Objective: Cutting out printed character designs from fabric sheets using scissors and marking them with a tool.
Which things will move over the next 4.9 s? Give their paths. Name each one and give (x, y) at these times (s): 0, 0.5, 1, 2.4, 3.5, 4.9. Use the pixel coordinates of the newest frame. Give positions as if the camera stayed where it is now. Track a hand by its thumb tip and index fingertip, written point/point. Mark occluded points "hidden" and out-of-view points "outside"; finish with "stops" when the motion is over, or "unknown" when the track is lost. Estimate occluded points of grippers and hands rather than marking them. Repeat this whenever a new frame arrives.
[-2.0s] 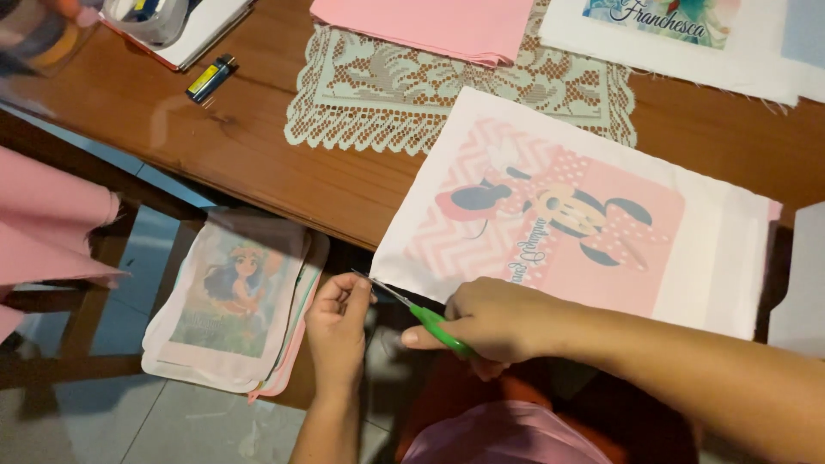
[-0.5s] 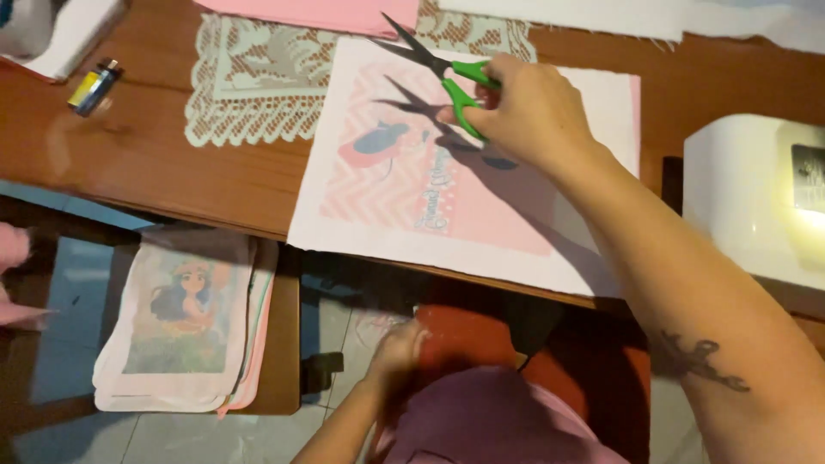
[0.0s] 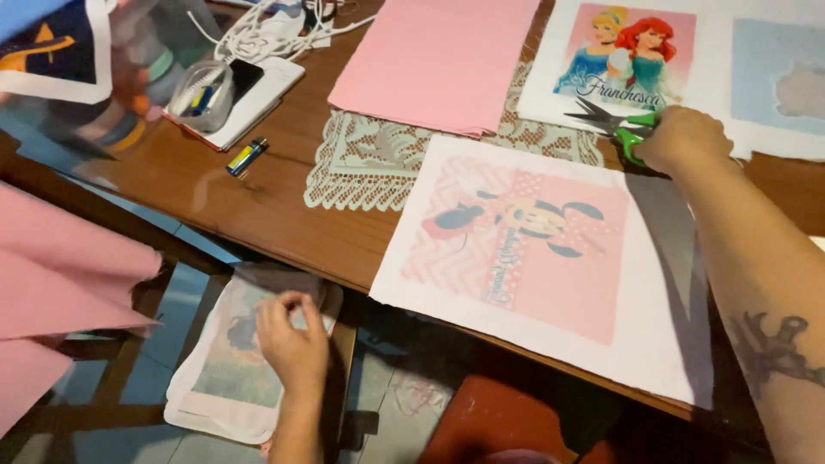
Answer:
blue lighter: (246, 156) (260, 145) (257, 153) (385, 328) (381, 322) (397, 327)
Minnie Mouse printed fabric: (541, 251) (552, 237) (557, 249) stops
left hand: (314, 296)/(314, 297) (267, 158)/(263, 152) (253, 165)/(252, 157) (263, 172)/(262, 178) stops
right hand: (637, 147)/(660, 138) (517, 252)/(536, 207) (505, 295)/(527, 242) (385, 306)/(376, 334) (390, 302)/(367, 319) (404, 304)/(381, 324)

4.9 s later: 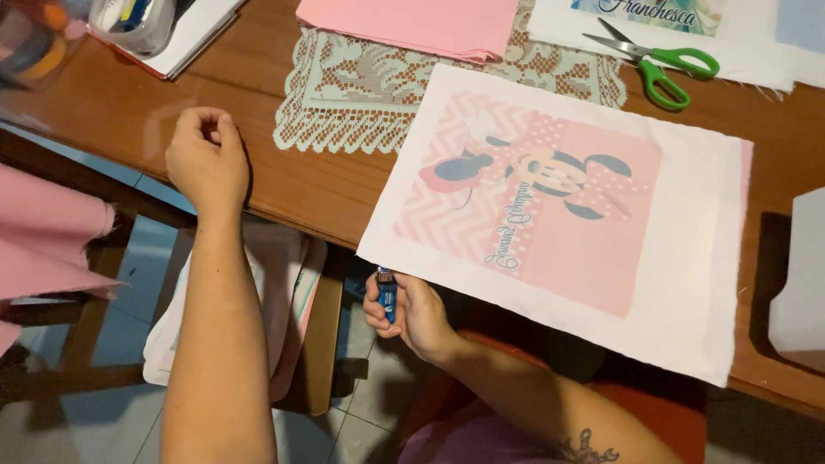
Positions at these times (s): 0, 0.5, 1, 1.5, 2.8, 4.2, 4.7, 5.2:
blue lighter: (387, 295) (392, 299) (403, 305) (411, 308) (426, 311) (457, 361) (455, 357) (454, 351)
clear plastic tub with small tools: (132, 18) (132, 18) (132, 18) (130, 5) (198, 28) (221, 46) stops
left hand: (220, 118)/(222, 121) (218, 119)/(221, 120) (196, 109)/(192, 100) (192, 68)/(136, 15) (214, 68)/(202, 51) (445, 359)/(439, 360) (443, 356)/(435, 358) (440, 350)/(432, 352)
right hand: (394, 269)/(369, 291) (401, 274)/(375, 294) (406, 281)/(392, 309) (415, 286)/(400, 313) (433, 291)/(411, 314) (489, 358)/(436, 368) (484, 356)/(439, 371) (482, 352)/(439, 369)

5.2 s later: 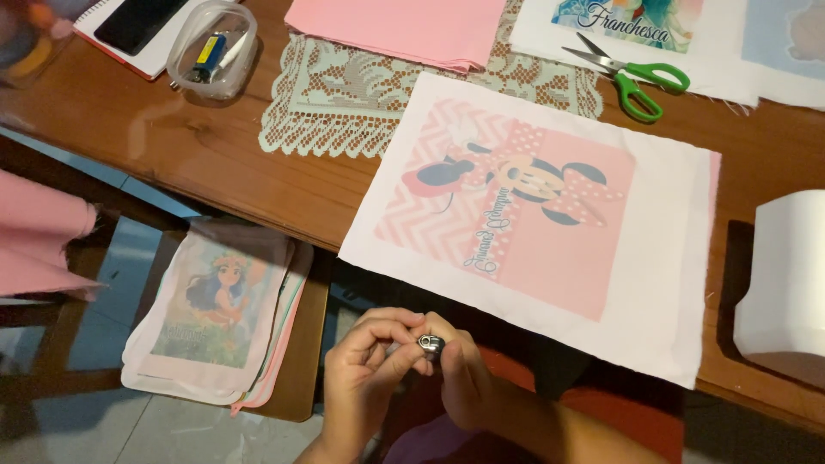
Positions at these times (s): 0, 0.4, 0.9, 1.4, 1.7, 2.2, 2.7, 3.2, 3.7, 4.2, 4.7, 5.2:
blue lighter: (431, 347) (421, 346) (427, 339) (432, 332) (435, 329) (409, 321) (405, 306) (376, 296) (357, 288) (362, 289) (363, 288) (374, 292)
black smartphone: (140, 17) (140, 17) outside (144, 15) (136, 24) (124, 37) stops
left hand: (418, 346)/(410, 348) (189, 137)/(181, 133) (165, 20)/(146, 7) (164, 38)/(108, 11) (97, 41)/(79, 34) (115, 86)/(110, 74) (123, 88)/(122, 75) (126, 86)/(133, 75) (125, 85)/(137, 76) (128, 84)/(137, 75) (128, 85)/(138, 76) (126, 92)/(139, 76)
right hand: (456, 346)/(417, 364) (431, 331)/(413, 359) (435, 346)/(428, 357) unknown

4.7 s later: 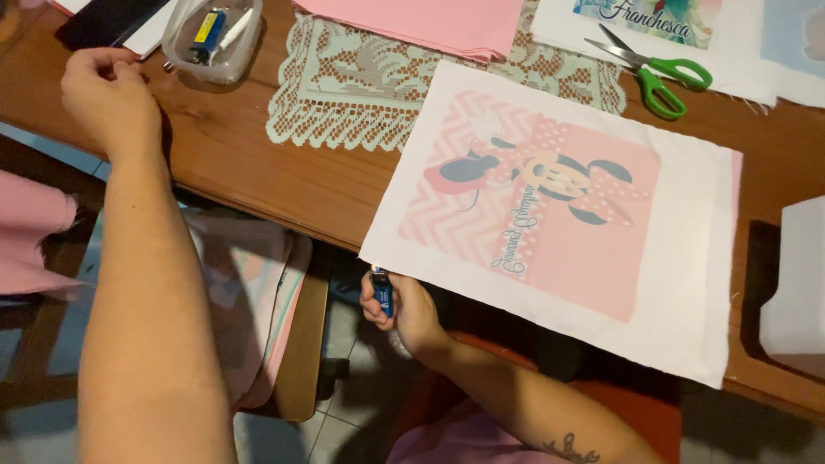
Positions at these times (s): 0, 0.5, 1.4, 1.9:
blue lighter: (382, 291) (394, 296) (411, 304) (419, 307)
right hand: (385, 268)/(369, 296) (394, 277)/(380, 301) (416, 280)/(397, 309) (423, 287)/(407, 313)

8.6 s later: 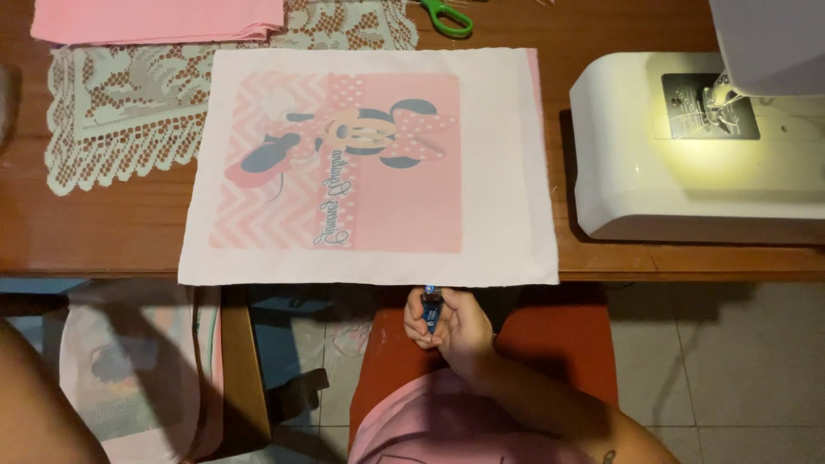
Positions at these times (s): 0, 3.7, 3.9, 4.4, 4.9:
blue lighter: (431, 309) (516, 307) (526, 307) (505, 307) (447, 333)
right hand: (442, 289)/(413, 309) (535, 293)/(500, 304) (545, 294)/(511, 303) (524, 294)/(491, 305) (453, 316)/(434, 338)

